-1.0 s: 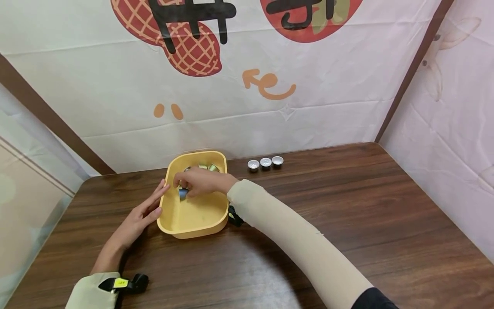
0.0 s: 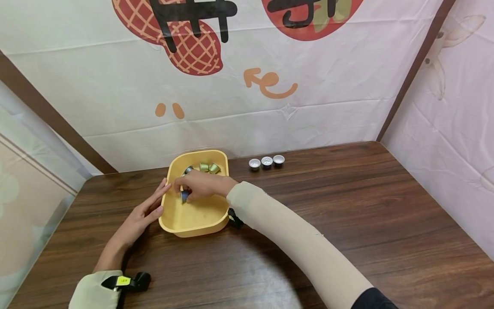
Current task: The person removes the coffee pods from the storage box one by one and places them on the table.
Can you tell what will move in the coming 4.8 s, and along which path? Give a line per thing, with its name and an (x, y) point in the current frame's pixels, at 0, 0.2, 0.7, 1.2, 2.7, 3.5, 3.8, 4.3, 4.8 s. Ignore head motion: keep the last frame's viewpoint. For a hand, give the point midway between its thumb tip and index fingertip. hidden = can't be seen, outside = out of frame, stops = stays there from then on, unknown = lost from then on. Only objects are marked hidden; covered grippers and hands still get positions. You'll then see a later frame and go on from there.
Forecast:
dark blue coffee pod: (184, 196) (186, 192) (191, 174) (213, 159) (287, 148) (293, 158) stops
right hand: (173, 196) (174, 192) (180, 176) (202, 162) (276, 150) (282, 159) stops

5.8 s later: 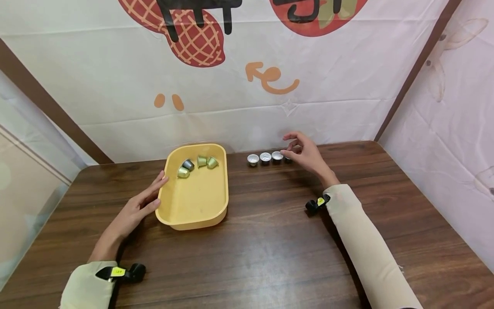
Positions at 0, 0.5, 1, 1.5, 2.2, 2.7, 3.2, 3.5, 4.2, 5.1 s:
right hand: (273, 146) (249, 152) (221, 159) (197, 163) (178, 175) (170, 178) (170, 175) (171, 174) (173, 174) (173, 180)

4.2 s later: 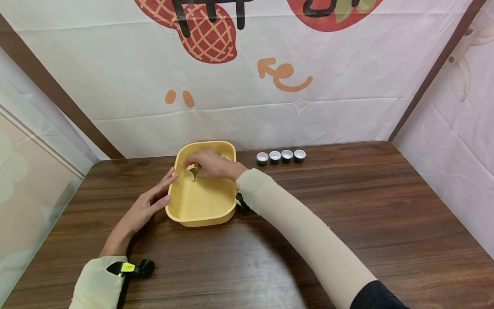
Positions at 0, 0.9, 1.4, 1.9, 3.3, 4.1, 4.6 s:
green coffee pod: (192, 173) (192, 178) (194, 178) (194, 179) (213, 161) (242, 157) (257, 159)
right hand: (183, 170) (182, 176) (182, 180) (183, 179) (203, 165) (234, 160) (248, 162)

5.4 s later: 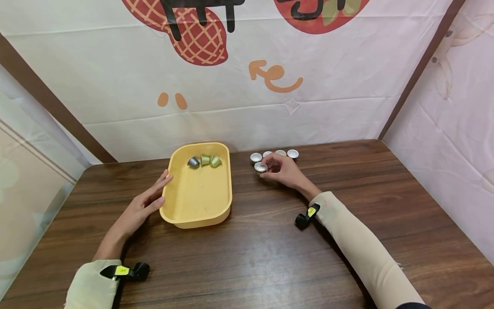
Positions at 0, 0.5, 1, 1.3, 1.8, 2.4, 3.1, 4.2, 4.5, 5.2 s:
right hand: (252, 171) (250, 173) (250, 175) (251, 175) (252, 174) (255, 168) (237, 159) (202, 157) stops

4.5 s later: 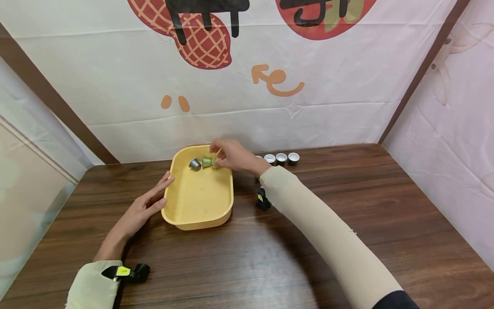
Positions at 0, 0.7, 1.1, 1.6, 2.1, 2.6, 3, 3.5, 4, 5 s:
green coffee pod: (216, 163) (216, 163) (214, 164) (210, 168) (205, 174) (201, 176) (201, 178) (199, 179) (198, 182) (197, 185)
right hand: (202, 159) (202, 160) (200, 162) (197, 167) (190, 172) (186, 172) (187, 173) (185, 176) (185, 185) (186, 187)

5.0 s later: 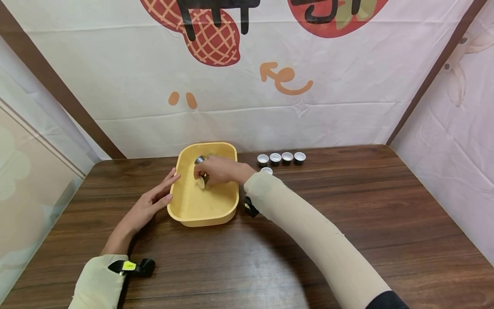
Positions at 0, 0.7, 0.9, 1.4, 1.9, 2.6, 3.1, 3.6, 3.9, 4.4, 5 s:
green coffee pod: (202, 182) (221, 165) (232, 161) (257, 158) (278, 161) (283, 173) stops
right hand: (192, 184) (209, 167) (220, 163) (245, 159) (265, 161) (270, 172) (271, 174) (270, 174) (270, 173) (274, 170) (277, 163)

